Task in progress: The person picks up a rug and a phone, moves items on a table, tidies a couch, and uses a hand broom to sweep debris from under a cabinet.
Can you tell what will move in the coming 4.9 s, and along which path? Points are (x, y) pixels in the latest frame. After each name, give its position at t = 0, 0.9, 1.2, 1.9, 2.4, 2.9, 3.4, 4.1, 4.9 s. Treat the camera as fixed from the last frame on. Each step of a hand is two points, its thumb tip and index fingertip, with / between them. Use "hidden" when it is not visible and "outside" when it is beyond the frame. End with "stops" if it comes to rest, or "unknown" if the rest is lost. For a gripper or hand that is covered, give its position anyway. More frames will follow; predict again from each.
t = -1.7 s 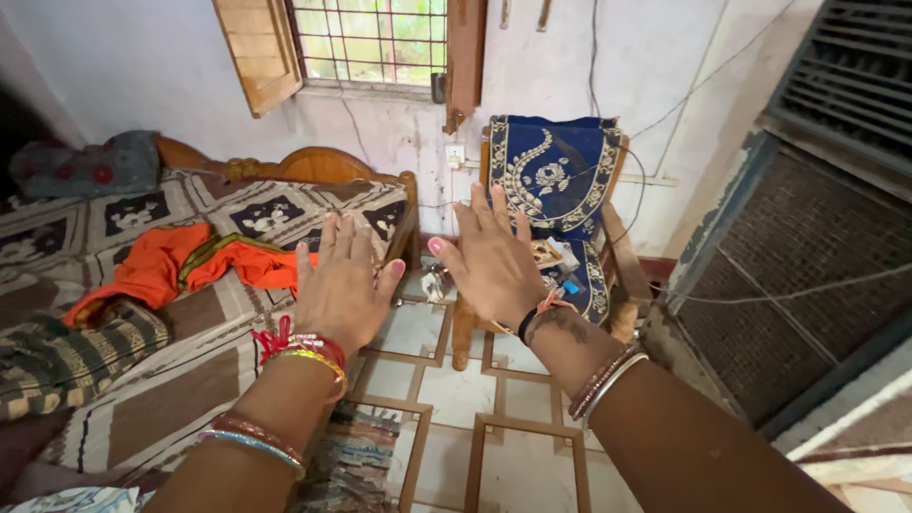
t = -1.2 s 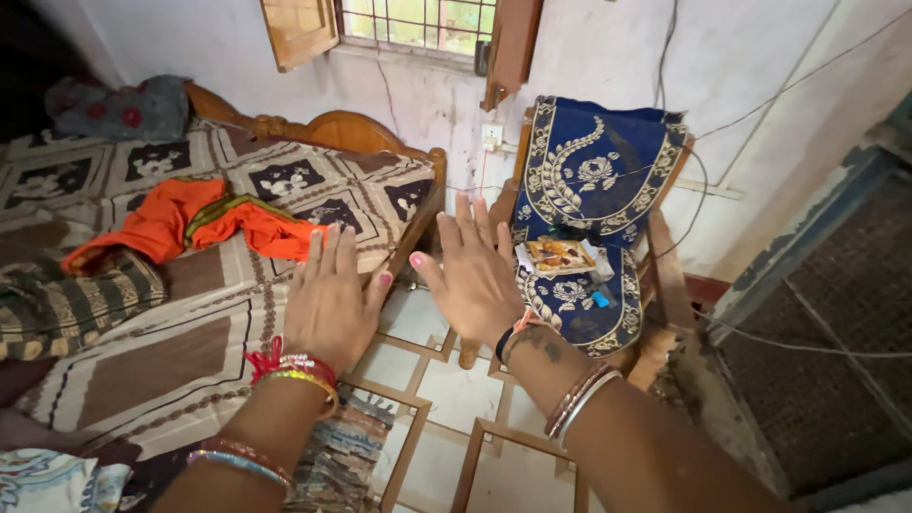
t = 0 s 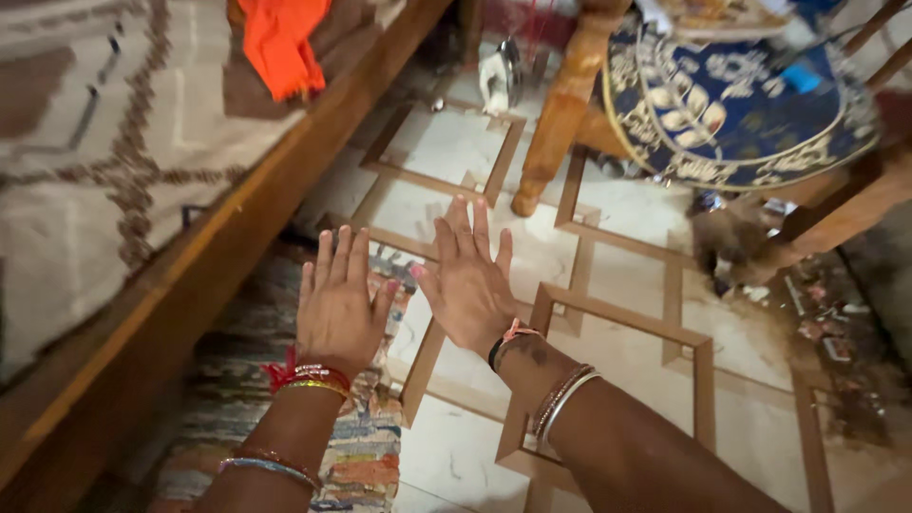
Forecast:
multicolored striped rag rug: (264, 399) (264, 399) (271, 413) (432, 416) (572, 329) (691, 104) outside outside hidden
left hand: (393, 283)/(359, 231) (431, 428)/(420, 395) (410, 430)/(401, 411) (460, 357)/(466, 348) (594, 214)/(590, 179) outside unknown
right hand: (418, 271)/(443, 218) (437, 429)/(454, 389) (441, 434)/(460, 395) (471, 369)/(476, 345) (659, 154)/(666, 136) unknown

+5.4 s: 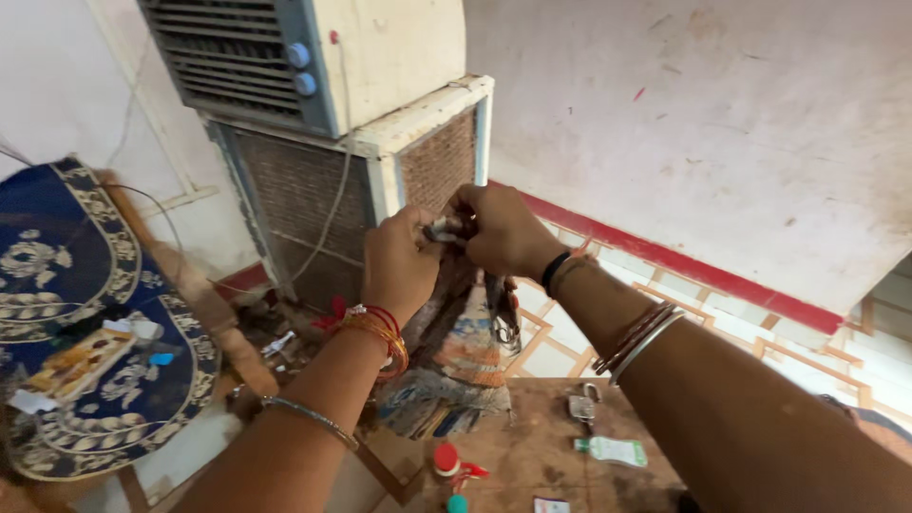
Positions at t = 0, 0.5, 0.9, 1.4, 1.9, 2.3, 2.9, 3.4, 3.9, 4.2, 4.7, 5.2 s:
multicolored striped rag rug: (456, 342) (506, 370) (547, 447) (547, 447) (547, 447) hidden hidden hidden hidden hidden hidden hidden
left hand: (435, 241)/(433, 219) (516, 284)/(504, 267) (518, 343)/(500, 306) (473, 321)/(449, 290) (329, 330)/(294, 294) (114, 379)/(51, 330) outside outside outside outside outside outside
right hand: (460, 241)/(455, 215) (525, 284)/(520, 257) (538, 334)/(534, 310) (495, 300)/(489, 271) (360, 301)/(352, 269) (190, 345)/(180, 305) outside outside outside outside outside outside

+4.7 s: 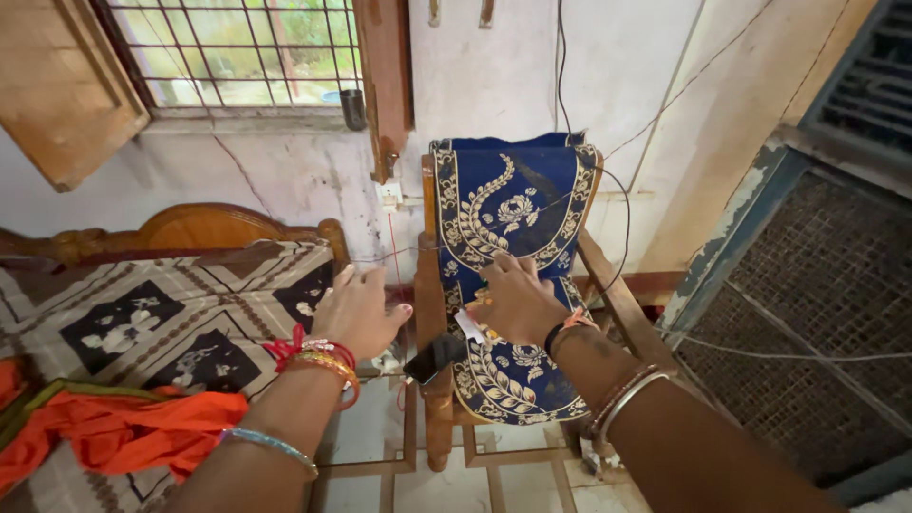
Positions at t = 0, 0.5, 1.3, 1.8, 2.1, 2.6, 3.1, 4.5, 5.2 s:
black smartphone: (435, 358) (435, 358) (435, 358) (439, 341) (432, 337) (365, 297) (269, 280) (232, 324) (222, 313)
left hand: (407, 310)/(378, 276) (403, 305)/(388, 275) (439, 362)/(421, 338) (434, 379)/(424, 357) (428, 377)/(414, 351) (367, 339)/(352, 324) (282, 319)/(255, 311) (254, 337)/(218, 319) (326, 266)/(297, 242)
right hand: (470, 318)/(487, 276) (448, 317)/(459, 286) (450, 351)/(462, 330) (447, 363)/(464, 340) (445, 354)/(458, 330) (381, 309)/(397, 284) (289, 292)/(312, 267) (272, 326)/(285, 296) (358, 276)/(381, 244)

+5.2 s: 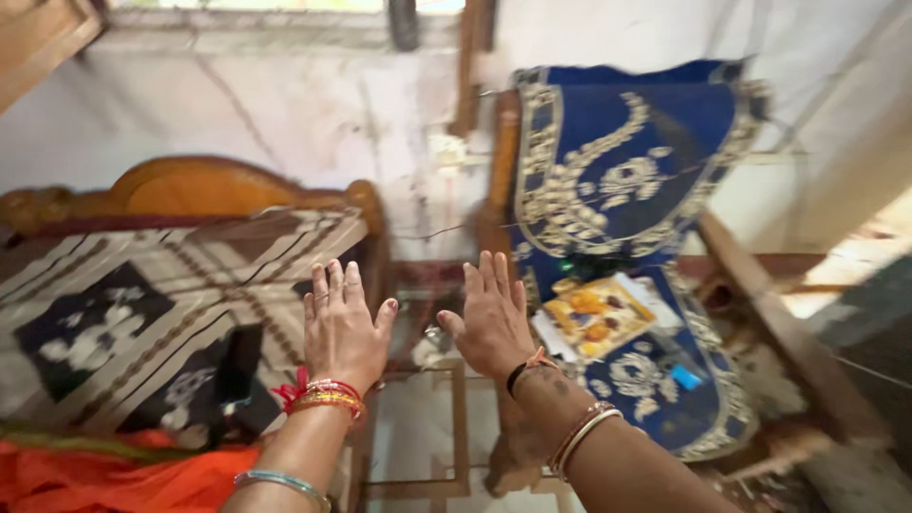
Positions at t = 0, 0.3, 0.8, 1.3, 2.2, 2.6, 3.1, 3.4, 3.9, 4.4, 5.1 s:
left hand: (393, 301)/(346, 260) (532, 284)/(491, 228) outside/(907, 284) outside unknown
right hand: (442, 316)/(472, 263) (597, 311)/(642, 248) outside outside unknown

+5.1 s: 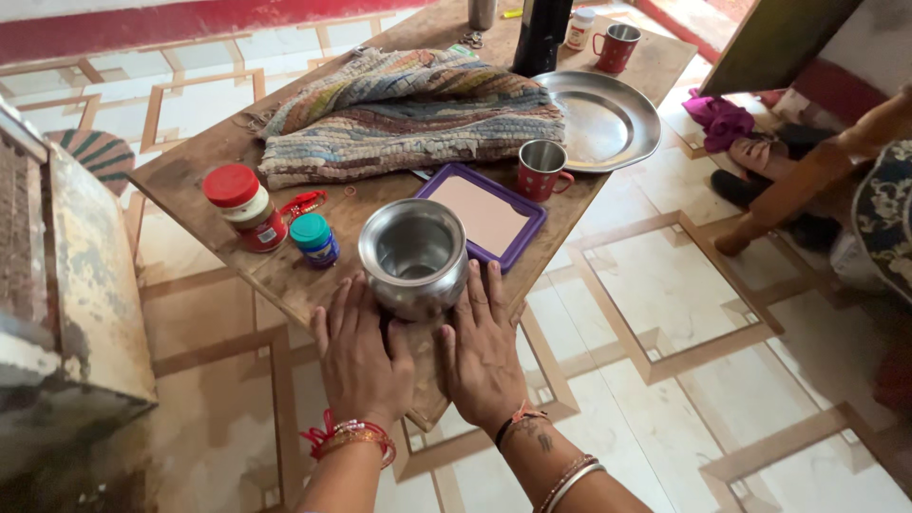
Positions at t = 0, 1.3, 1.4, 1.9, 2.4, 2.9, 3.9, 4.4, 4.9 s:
low wooden table: (420, 164) (401, 127) (396, 119) (391, 111) (402, 101) (401, 91) (411, 85) (432, 91) (422, 92)
left hand: (394, 324)/(369, 278) (324, 256)/(318, 219) (312, 250)/(309, 217) (279, 233)/(279, 203) (305, 222)/(256, 174) (285, 224)/(248, 196) (194, 205)/(184, 183) (187, 201)/(154, 175) (195, 214)/(161, 185)
right hand: (445, 324)/(461, 269) (372, 262)/(398, 220) (358, 258)/(385, 216) (319, 243)/(352, 206) (304, 222)/(339, 186) (368, 236)/(369, 208) (338, 194)/(368, 146) stops

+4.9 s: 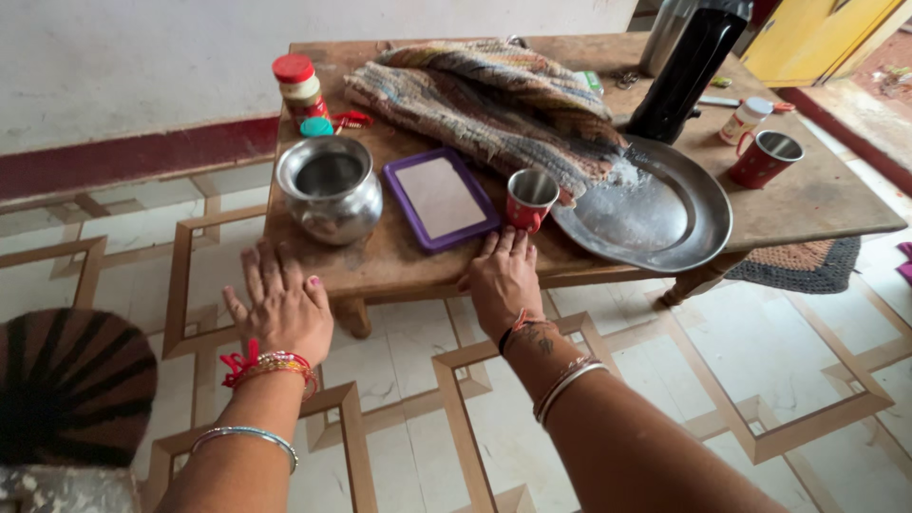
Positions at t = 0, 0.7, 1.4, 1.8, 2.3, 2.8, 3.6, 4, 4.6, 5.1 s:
low wooden table: (563, 157) (551, 156) (546, 147) (540, 138) (540, 138) (540, 138) (514, 155) (512, 159) stops
left hand: (311, 279)/(283, 243) (336, 301)/(304, 262) (309, 272)/(275, 231) (389, 320)/(343, 257) (589, 262)/(574, 197) (750, 215)/(743, 151) (719, 237)/(721, 202) (724, 228)/(721, 196) (723, 207)/(718, 181) (720, 204)/(714, 179)
right hand: (463, 276)/(503, 229) (450, 285)/(493, 238) (422, 265)/(464, 219) (451, 269)/(455, 228) (671, 290)/(710, 229) (766, 239)/(813, 183) (745, 244)/(767, 199) (755, 222)/(760, 192) (755, 203)/(756, 175) (756, 210)/(765, 168)

